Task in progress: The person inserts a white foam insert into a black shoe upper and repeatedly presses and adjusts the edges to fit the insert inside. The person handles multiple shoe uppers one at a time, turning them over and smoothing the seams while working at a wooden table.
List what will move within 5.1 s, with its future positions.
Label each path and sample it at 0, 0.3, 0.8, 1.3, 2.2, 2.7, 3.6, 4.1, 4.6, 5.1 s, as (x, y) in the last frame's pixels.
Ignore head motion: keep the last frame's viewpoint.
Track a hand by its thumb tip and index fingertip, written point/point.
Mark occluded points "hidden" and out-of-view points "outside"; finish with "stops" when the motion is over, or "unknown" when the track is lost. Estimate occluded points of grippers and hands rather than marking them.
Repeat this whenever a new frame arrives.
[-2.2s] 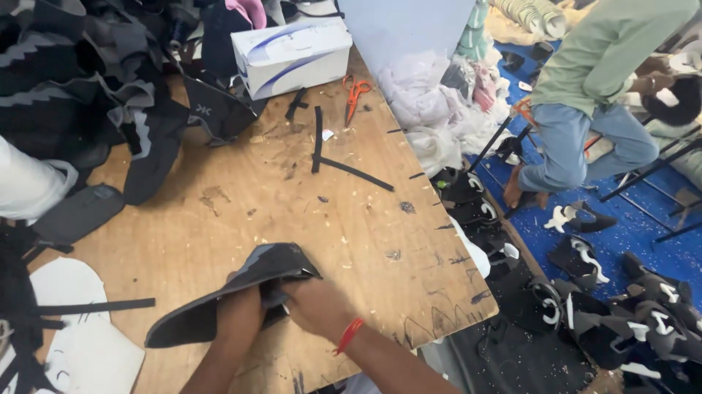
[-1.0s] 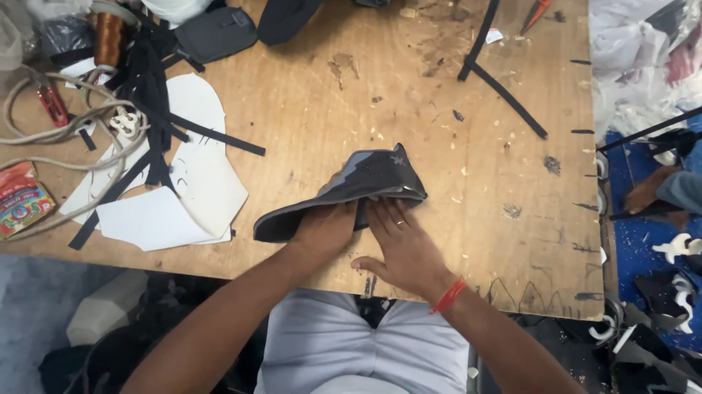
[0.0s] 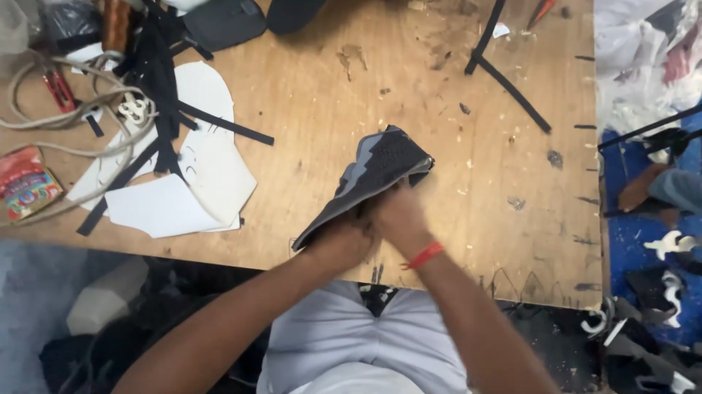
black shoe upper with grey trim: (367, 178) (357, 173) (339, 163) (384, 164) (394, 165) (394, 180) (415, 171) (401, 190) (408, 171) (395, 195)
left hand: (368, 241)/(369, 220) (380, 246)/(381, 215) (379, 207)/(360, 175) (360, 199)/(357, 183) (356, 205)/(363, 190) (362, 219)/(366, 192) (393, 261)/(389, 203) (411, 278)/(397, 222) (399, 278)/(402, 241) (335, 292)/(316, 250)
right hand: (372, 201)/(362, 180) (355, 218)/(348, 198) (385, 183)/(381, 181) (385, 190)/(377, 179) (382, 175)/(385, 158) (405, 203)/(403, 201) (408, 188)/(405, 181) (378, 223)/(377, 211) (334, 210)/(348, 201) (407, 239)/(401, 225)

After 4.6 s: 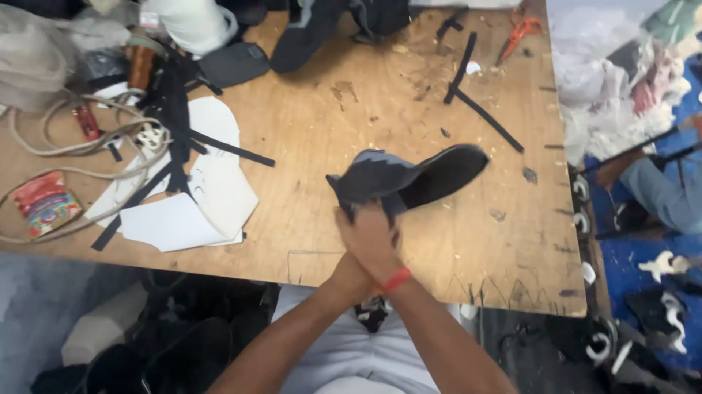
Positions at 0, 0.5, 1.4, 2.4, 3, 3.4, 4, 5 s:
black shoe upper with grey trim: (400, 181) (389, 196) hidden hidden hidden hidden hidden hidden
black shoe upper with grey trim: (307, 33) (307, 33) (307, 33) (387, 275) (387, 269) (383, 185) (363, 179) (387, 161)
left hand: (396, 282)/(398, 247) (338, 276)/(320, 241) (299, 89)/(266, 46) (368, 233)/(365, 190) (373, 177)/(341, 128) (344, 185)/(346, 175) (365, 217)/(365, 196) (356, 216)/(363, 194)
right hand: (334, 215)/(347, 208) (401, 235)/(395, 224) (399, 269)/(406, 261) (429, 252)/(410, 224) (445, 245)/(427, 209) (425, 192)/(430, 195) (351, 216)/(339, 200) (397, 187)/(389, 183)

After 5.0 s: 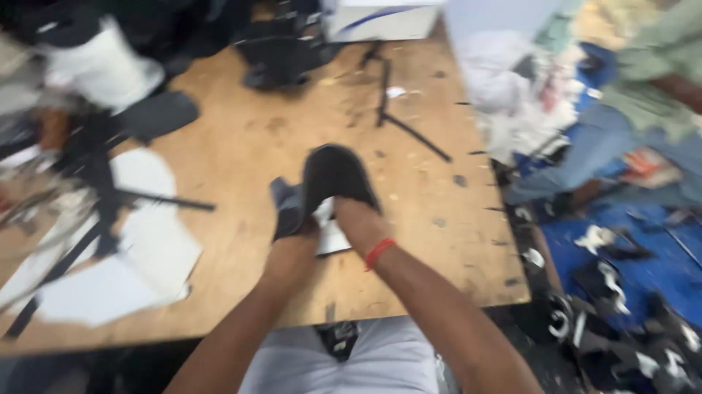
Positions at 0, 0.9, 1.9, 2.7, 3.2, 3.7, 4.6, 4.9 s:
black shoe upper with grey trim: (324, 188) (328, 199) (288, 188) (279, 208) (307, 220) (297, 224) (327, 188) (330, 225)
right hand: (341, 210)/(334, 207) (333, 225)/(332, 215) (295, 212)/(299, 211) (295, 239)/(295, 234) (313, 232)/(303, 226) (336, 251)/(335, 239) (350, 248)/(340, 229) (331, 225)/(324, 215)

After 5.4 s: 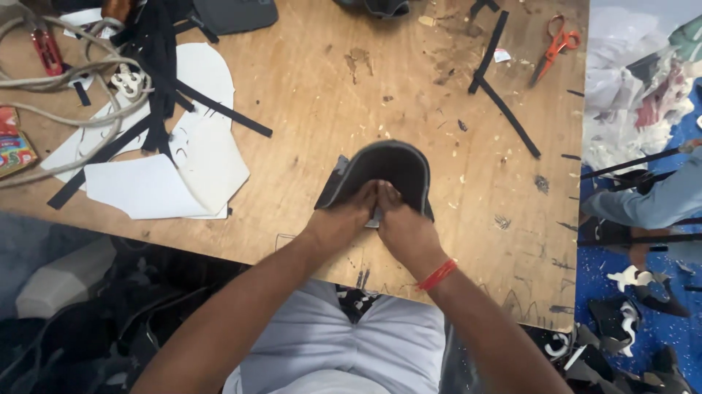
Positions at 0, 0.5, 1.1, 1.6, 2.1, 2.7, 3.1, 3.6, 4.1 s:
black shoe upper with grey trim: (378, 175) (393, 178) (391, 188) (403, 181) (400, 181) (320, 168) (357, 163) (370, 166) (371, 161)
left hand: (360, 212)/(374, 185) (373, 209)/(378, 194) (353, 252)/(355, 250) (361, 236)/(369, 225) (374, 238)/(385, 222) (334, 181)/(339, 162) (369, 181)/(368, 151) (368, 178)/(372, 153) (378, 172)/(382, 147)
right hand: (388, 216)/(382, 183) (399, 219)/(396, 188) (408, 209)/(403, 204) (409, 207)/(399, 190) (377, 198)/(374, 181) (357, 185)/(358, 178) (372, 186)/(363, 168) (387, 180)/(378, 163) (383, 187)/(383, 179)

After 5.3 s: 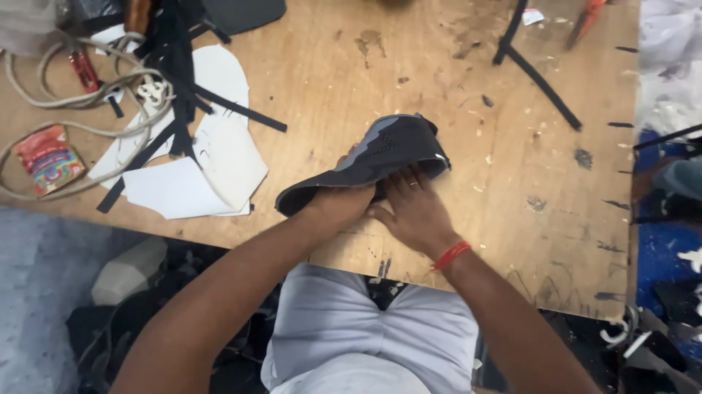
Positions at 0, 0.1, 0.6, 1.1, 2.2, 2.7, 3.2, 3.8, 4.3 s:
black shoe upper with grey trim: (373, 159) (372, 159) (376, 179) (359, 176) (407, 170) (426, 157) (430, 160) (423, 172) (423, 177)
left hand: (370, 195)/(379, 157) (370, 195)/(376, 156) (386, 219)/(390, 199) (402, 239)/(394, 192) (390, 212)/(377, 162) (392, 179)/(388, 175) (384, 193)/(394, 178) (384, 210)/(395, 184) (401, 239)/(399, 191)
right hand: (370, 212)/(386, 173) (377, 206)/(382, 176) (387, 183)/(383, 159) (393, 187)/(400, 161) (403, 181)/(389, 158) (392, 172)/(403, 151) (407, 161)/(403, 147) (417, 181)/(413, 164) (423, 199)/(413, 178)

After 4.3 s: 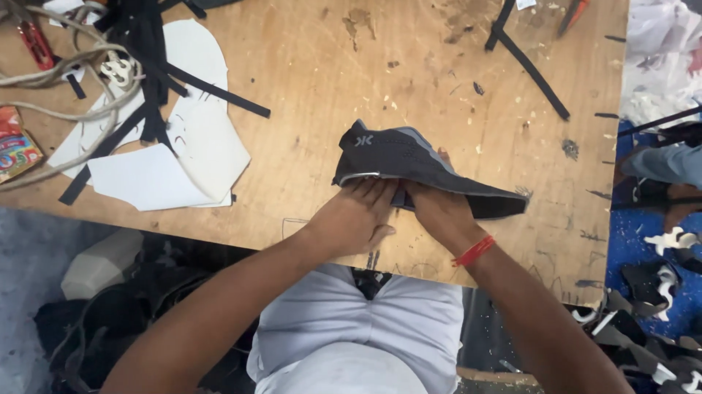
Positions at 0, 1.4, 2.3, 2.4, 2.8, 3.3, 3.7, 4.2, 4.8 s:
black shoe upper with grey trim: (417, 166) (409, 146) (422, 156) (410, 141) (350, 207) hidden hidden hidden hidden
black shoe upper with grey trim: outside outside outside outside outside outside outside (349, 87) (323, 208)
left hand: (394, 230)/(392, 181) (425, 238)/(413, 175) (351, 246)/(333, 188) (364, 249)/(313, 159) (308, 207)/(310, 183) (273, 47)/outside outside (357, 155)/(373, 123) (296, 289)/(326, 270)
right hand: (416, 189)/(406, 167) (320, 187)/(353, 156) (382, 234)/(375, 218) (388, 214)/(377, 193) (344, 285)/(338, 273) (438, 236)/(455, 214) (429, 227)/(436, 219) (440, 234)/(458, 209) (420, 288)/(413, 257)

